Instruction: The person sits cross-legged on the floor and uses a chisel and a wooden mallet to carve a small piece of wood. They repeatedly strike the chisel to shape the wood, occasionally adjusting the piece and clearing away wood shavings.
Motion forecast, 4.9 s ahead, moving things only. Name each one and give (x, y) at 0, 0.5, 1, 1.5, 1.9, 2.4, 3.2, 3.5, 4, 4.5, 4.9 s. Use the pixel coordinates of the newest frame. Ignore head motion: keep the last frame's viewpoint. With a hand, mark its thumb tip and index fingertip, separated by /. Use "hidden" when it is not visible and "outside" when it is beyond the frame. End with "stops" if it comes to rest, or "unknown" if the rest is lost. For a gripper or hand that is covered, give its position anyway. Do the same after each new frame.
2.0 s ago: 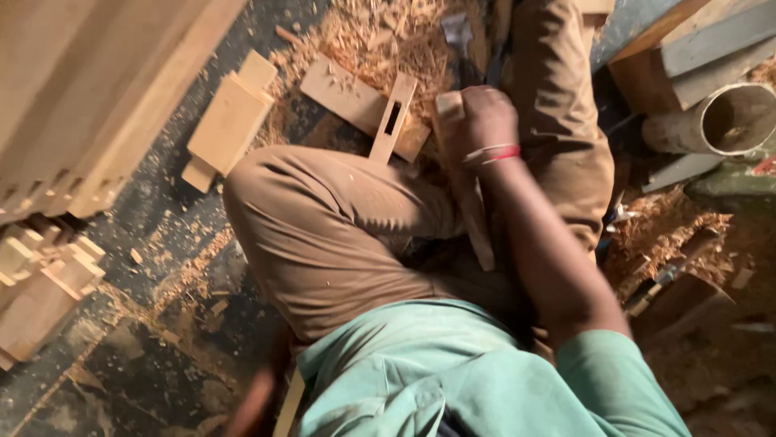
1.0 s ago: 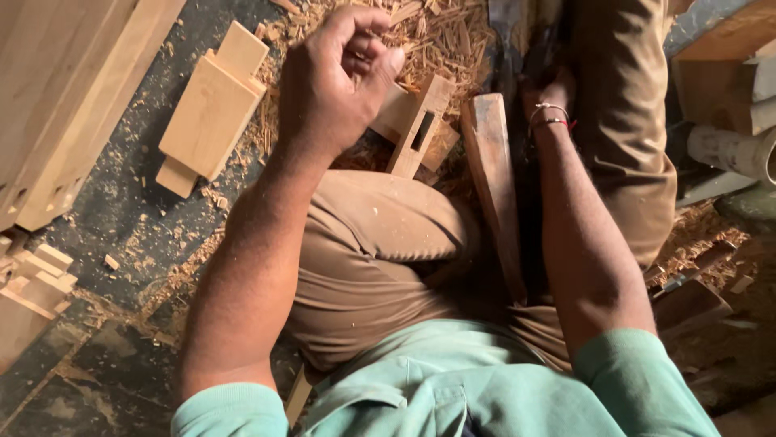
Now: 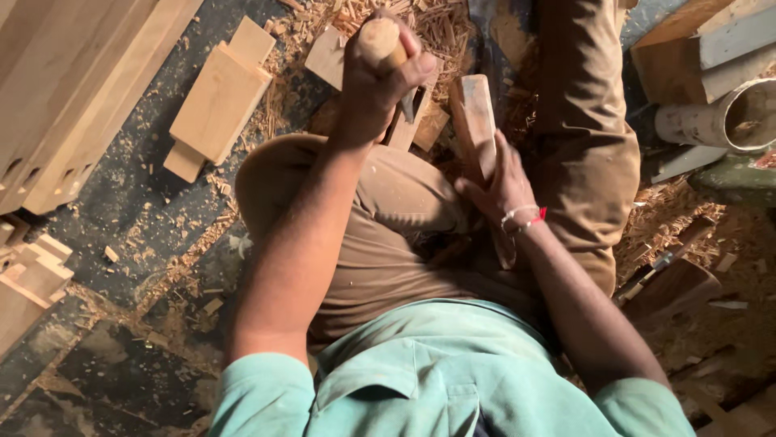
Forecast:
wooden mallet: (481, 158) (482, 159) (554, 81) (518, 83) (476, 80) (475, 57) (582, 166) (584, 178) (570, 172) stops
narrow chisel with pale wooden handle: (390, 63) (383, 81) (415, 105) (410, 112) (419, 124) (433, 143) (433, 98) (373, 106) (401, 28) (405, 100) (440, 137)
left hand: (427, 61)/(409, 56) (421, 51)/(405, 50) (451, 70)/(434, 70) (443, 72)/(428, 58) (436, 70)/(434, 55) (439, 94)/(431, 72) (414, 81)/(395, 48) (417, 85)/(410, 33) (389, 43)/outside (404, 128)/(379, 94) (393, 180)/(407, 172)
right hand: (457, 184)/(500, 125) (465, 184)/(486, 141) (532, 168)/(600, 92) (566, 168)/(608, 86) (535, 151)/(512, 63) (551, 131)/(567, 35) (566, 235)/(607, 175) (564, 235)/(603, 187) (558, 230)/(591, 178) (559, 234)/(594, 175) (560, 237)/(594, 178)

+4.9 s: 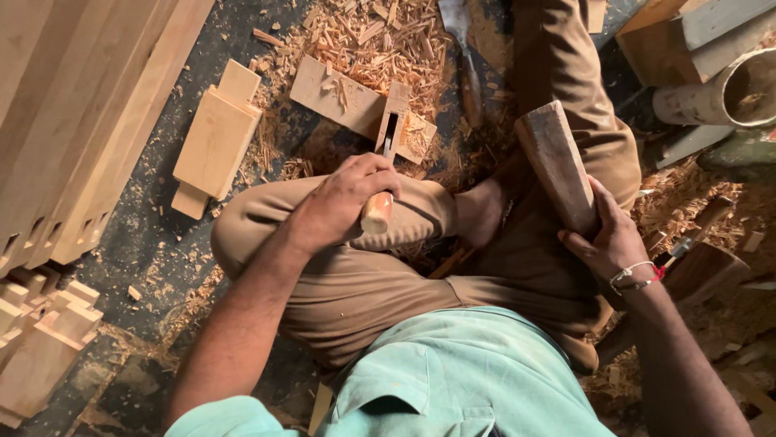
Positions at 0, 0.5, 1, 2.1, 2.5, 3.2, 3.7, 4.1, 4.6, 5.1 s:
wooden mallet: (561, 174) (561, 173) (561, 172) (444, 143) (545, 188) (535, 184) (536, 183) (529, 184) (522, 171) (528, 154)
narrow chisel with pale wooden handle: (383, 182) (385, 190) (385, 181) (344, 128) (325, 103) (339, 96) (334, 93) (328, 88) stops
left hand: (382, 200)/(395, 191) (390, 206)/(399, 203) (391, 203)/(398, 199) (411, 131)/(407, 110) (358, 121)/(341, 92) (366, 114)/(355, 94) (358, 108)/(342, 100) (350, 107)/(337, 93) stops
right hand: (562, 237)/(591, 174) (561, 235)/(588, 172) (562, 235)/(590, 171) (493, 207)/(489, 148) (531, 220)/(534, 203) (527, 215)/(527, 203) (527, 220)/(528, 202) (520, 228)/(524, 207) (518, 231)/(522, 196) (524, 246)/(528, 197)

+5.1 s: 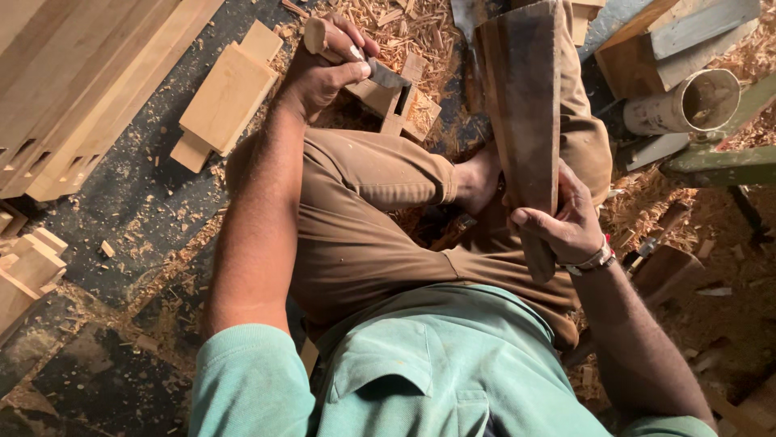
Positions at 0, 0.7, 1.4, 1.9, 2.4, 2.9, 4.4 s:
wooden mallet: (525, 127) (408, 100) (451, 74) (580, 96) (582, 116) (463, 155) (469, 64)
narrow chisel with pale wooden handle: (346, 52) hidden hidden (377, 62) (383, 118) hidden (414, 73)
left hand: (367, 72)/(357, 56) (397, 103)/(392, 79) (408, 92)/(408, 65) (399, 81)/(393, 62) (391, 131)/(395, 117) (407, 127)/(411, 109) (425, 73)/(422, 57)
right hand: (517, 212)/(522, 169) (480, 155)/(450, 105) (515, 168)/(548, 71) (547, 185)/(619, 103) (550, 220)/(621, 147) (516, 204)/(552, 155) (491, 146)/(515, 71)

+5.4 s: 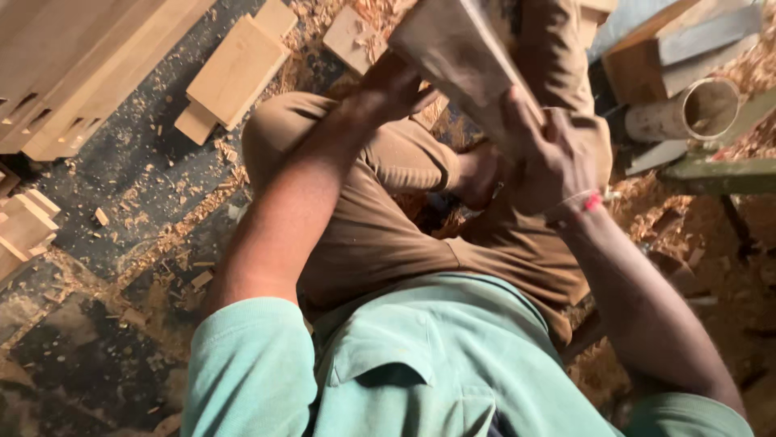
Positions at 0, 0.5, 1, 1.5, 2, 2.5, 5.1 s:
wooden mallet: (467, 73) (487, 58) (512, 58) (543, 53) (493, 39) (482, 42) (483, 147)
narrow chisel with pale wooden handle: (437, 64) (440, 63) (440, 63) (396, 48) (408, 60) (413, 62) hidden
left hand: (447, 82)/(442, 70) (442, 75)/(441, 51) (443, 79)/(448, 54) (417, 72)/(417, 51) (426, 79)/(425, 54) (431, 75)/(430, 55) unknown
right hand: (512, 153)/(535, 83) (507, 137)/(550, 60) (518, 135)/(571, 52) (518, 143)/(592, 41) (490, 116)/(522, 18) (496, 131)/(501, 39) (494, 86)/(505, 83)

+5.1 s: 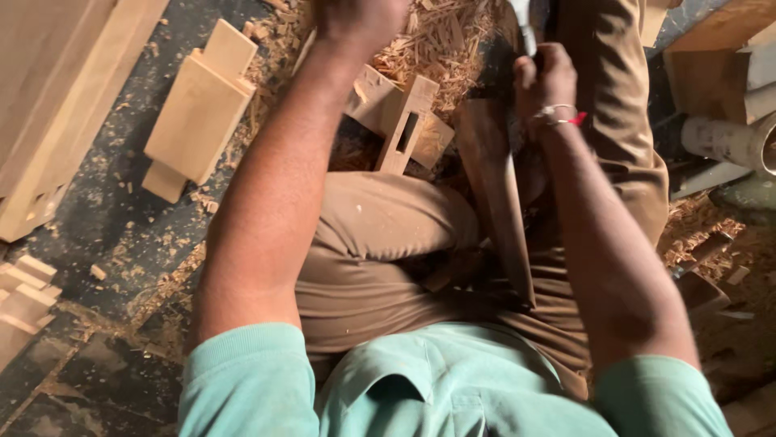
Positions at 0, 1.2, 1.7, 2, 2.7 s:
wide chisel with brown handle: (529, 42) hidden (509, 133) stops
right hand: (521, 62)/(536, 55) (501, 236)/(529, 172) (485, 232)/(531, 174) stops

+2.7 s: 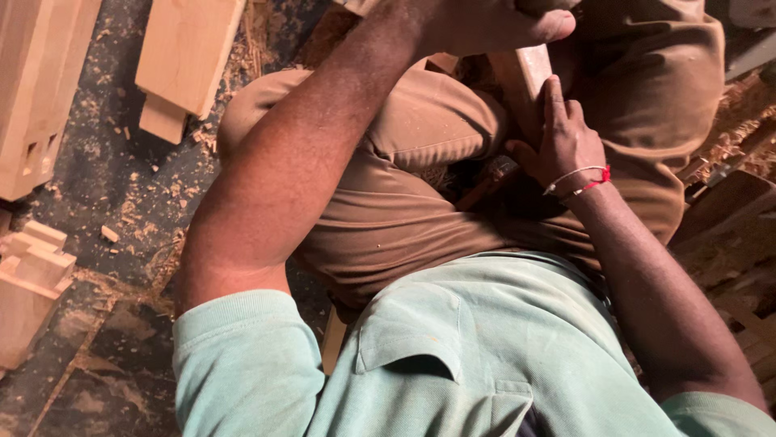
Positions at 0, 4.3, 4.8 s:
wooden mallet: (524, 91) (702, 44) (737, 48)
wide chisel with brown handle: (546, 5) outside outside
left hand: (558, 23)/(531, 23) outside (546, 8)/outside
right hand: (512, 150)/(558, 74) (619, 185)/(760, 112) (627, 192)/outside

